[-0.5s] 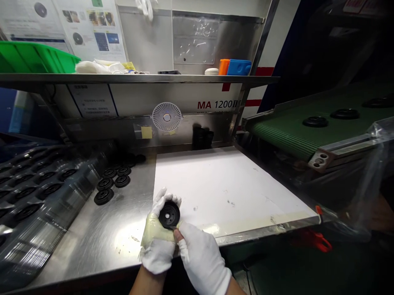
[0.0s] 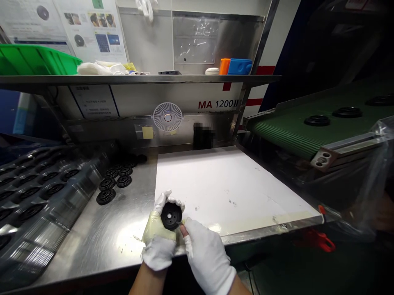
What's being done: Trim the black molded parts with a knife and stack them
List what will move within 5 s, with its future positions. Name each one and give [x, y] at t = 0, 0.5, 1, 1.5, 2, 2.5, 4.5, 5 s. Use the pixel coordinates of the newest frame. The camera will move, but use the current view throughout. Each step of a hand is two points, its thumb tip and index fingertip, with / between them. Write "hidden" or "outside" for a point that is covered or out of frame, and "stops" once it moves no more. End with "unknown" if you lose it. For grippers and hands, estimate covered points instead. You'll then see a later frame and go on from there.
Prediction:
black round molded disc: [171, 216] [175, 216] [173, 218] [176, 222] [173, 218] [173, 217] [117, 190] [117, 190]
black round molded disc: [317, 120] [317, 120] [317, 120] [317, 120] [317, 120] [317, 120] hidden [265, 132]
white utility knife: [182, 223] [185, 223] [185, 223] [189, 223] [179, 235] [179, 230] [309, 112] [267, 116]
right hand: [184, 227]/[182, 231] [190, 226]/[186, 229] [189, 228]/[186, 233] [193, 229]/[191, 233] [187, 237]/[185, 243] [185, 236]/[183, 243] [298, 120]/[307, 114] [276, 126]/[273, 128]

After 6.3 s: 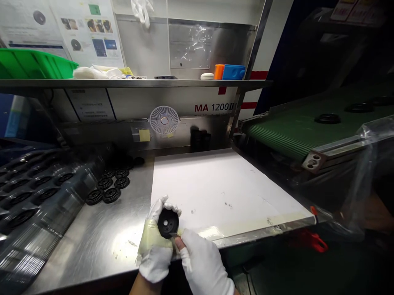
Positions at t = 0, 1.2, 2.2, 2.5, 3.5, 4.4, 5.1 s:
white utility knife: [174, 235] [175, 232] [182, 229] [176, 232] [182, 227] [184, 227] [182, 231]
left hand: [175, 219]/[164, 197] [167, 204]/[166, 192] [167, 203]/[169, 195] [163, 205]/[164, 195] [166, 206]/[167, 198] [168, 204]/[169, 201] [164, 204]/[164, 199]
right hand: [181, 238]/[180, 244] [181, 236]/[179, 242] [187, 234]/[184, 240] [181, 236]/[180, 245] [188, 233]/[186, 242] [190, 234]/[188, 241] [186, 239]/[185, 249]

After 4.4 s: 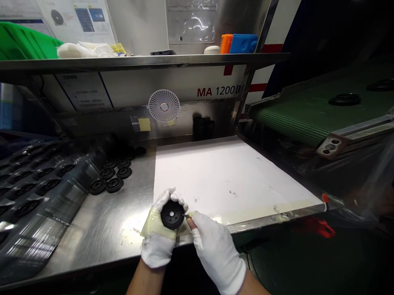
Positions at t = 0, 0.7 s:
right hand: [194, 223]/[191, 230] [189, 227]/[189, 237]

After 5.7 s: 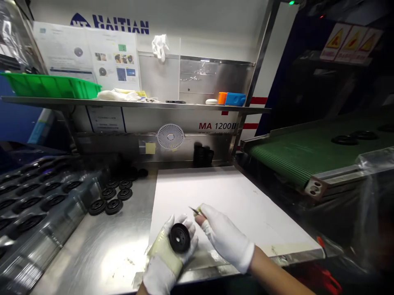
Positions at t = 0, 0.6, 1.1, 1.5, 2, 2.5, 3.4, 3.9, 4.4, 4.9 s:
black round molded disc: [179, 238] [173, 236] [174, 236] [173, 234] [171, 236] [171, 238] [170, 241] [167, 241] stops
white utility knife: [196, 211] [186, 233] [185, 242] [177, 247] [178, 248] [180, 250] [180, 248] [177, 250] [175, 254] [172, 261]
left hand: [180, 217]/[184, 216] [173, 216]/[173, 217] [173, 222]/[175, 211] [173, 221]/[167, 206] [170, 217]/[169, 208] [170, 222]/[168, 212] [168, 224]/[172, 211] [164, 225]/[167, 211] [166, 225]/[167, 214] [165, 224]/[165, 219]
right hand: [197, 219]/[199, 225] [190, 240]/[189, 247] [188, 246]/[186, 253] [183, 250]/[180, 258] [183, 251]/[180, 259] [184, 256]/[181, 263] [185, 251]/[182, 261] [181, 254]/[177, 262] [180, 260]/[178, 269] [179, 264]/[177, 277]

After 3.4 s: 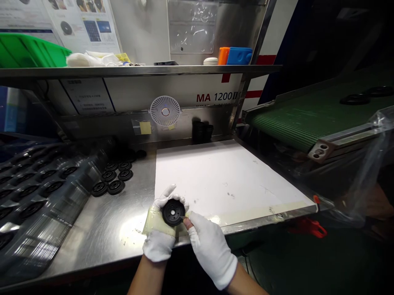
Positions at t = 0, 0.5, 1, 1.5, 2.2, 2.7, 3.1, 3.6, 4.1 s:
black round molded disc: [174, 212] [170, 212] [172, 214] [171, 214] [177, 231] [179, 236] [184, 239] [183, 231] [184, 226]
white utility knife: [184, 217] [181, 219] [179, 223] [177, 228] [206, 215] [204, 230] [201, 220] [221, 213] [240, 192]
left hand: [170, 198]/[173, 186] [166, 199]/[168, 186] [168, 199]/[168, 189] [167, 198]/[167, 193] [173, 234]/[184, 195] [176, 229]/[187, 199] [181, 238]/[194, 199] [179, 206]/[189, 195] [176, 195]/[187, 194]
right hand: [189, 219]/[187, 227] [185, 222]/[182, 228] [185, 226]/[183, 234] [184, 230]/[183, 240] [206, 215]/[206, 221] [203, 236]/[209, 244] [200, 219]/[206, 227] [220, 216]/[224, 224] [239, 196]/[240, 193]

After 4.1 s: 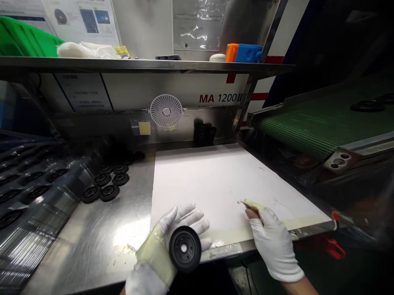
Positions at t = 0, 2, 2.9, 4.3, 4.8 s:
black round molded disc: [185, 248] [163, 236] [183, 266] [182, 274] [181, 272]
white utility knife: [249, 206] [233, 229] [244, 260] [243, 270] [237, 265]
left hand: [176, 208]/[188, 206] [162, 216]/[177, 221] [175, 229]/[201, 253] [174, 234]/[194, 260] [173, 233]/[200, 269]
right hand: [249, 211]/[249, 205] [206, 227]/[201, 225] [201, 254]/[202, 255] [200, 261]/outside [200, 258]/outside

